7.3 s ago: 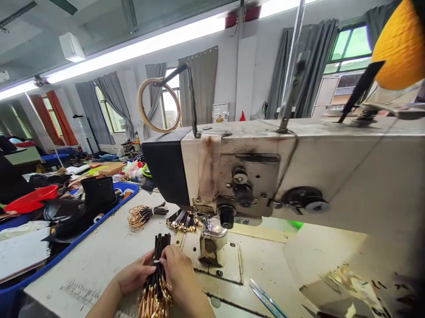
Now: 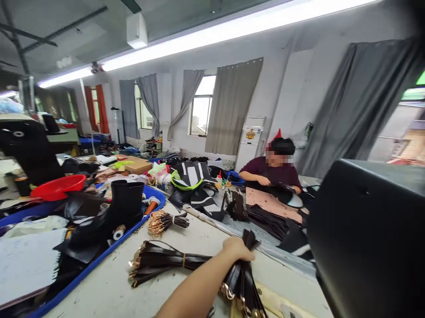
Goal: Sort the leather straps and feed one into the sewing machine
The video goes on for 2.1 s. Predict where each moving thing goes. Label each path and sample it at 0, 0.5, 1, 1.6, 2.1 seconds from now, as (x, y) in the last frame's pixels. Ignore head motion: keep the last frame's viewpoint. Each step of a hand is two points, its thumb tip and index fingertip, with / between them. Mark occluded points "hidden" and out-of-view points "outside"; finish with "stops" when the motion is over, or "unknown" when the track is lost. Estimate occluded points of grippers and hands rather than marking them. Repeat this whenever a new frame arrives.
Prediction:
short strap bundle with gold rings and white tie: hidden (181, 316) outside outside outside
long brown strap bundle with gold clasps: (167, 261) (167, 261) (174, 256) (155, 274) (155, 275)
long brown strap bundle with gold clasps: (242, 272) (127, 231) (95, 257) stops
left hand: (264, 253)/(257, 246) (158, 223)/(159, 215) (180, 266)/(183, 248) (174, 259)/(174, 257) (171, 260)/(175, 260)

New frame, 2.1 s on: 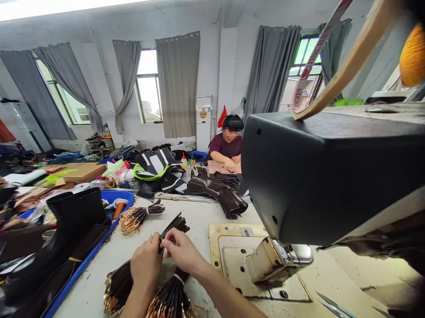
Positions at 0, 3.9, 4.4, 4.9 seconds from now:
short strap bundle with gold rings and white tie: (173, 299) (184, 302) (176, 269) (213, 316)
long brown strap bundle with gold clasps: (141, 265) (147, 252) stops
left hand: (155, 246)/(159, 244) (194, 274)/(195, 265) (173, 270)/(191, 250) (217, 317)/(229, 292)

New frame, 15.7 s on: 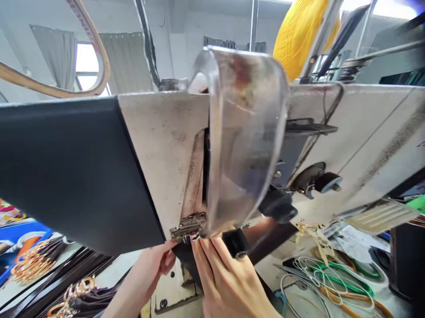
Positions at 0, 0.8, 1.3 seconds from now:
dark leather boot upper: (191, 261) (206, 274) (205, 273)
left hand: (184, 235)/(167, 258) (191, 248)/(186, 250) (184, 240)/(186, 264)
right hand: (207, 272)/(191, 242) (231, 274)/(199, 245) (227, 267)/(204, 263)

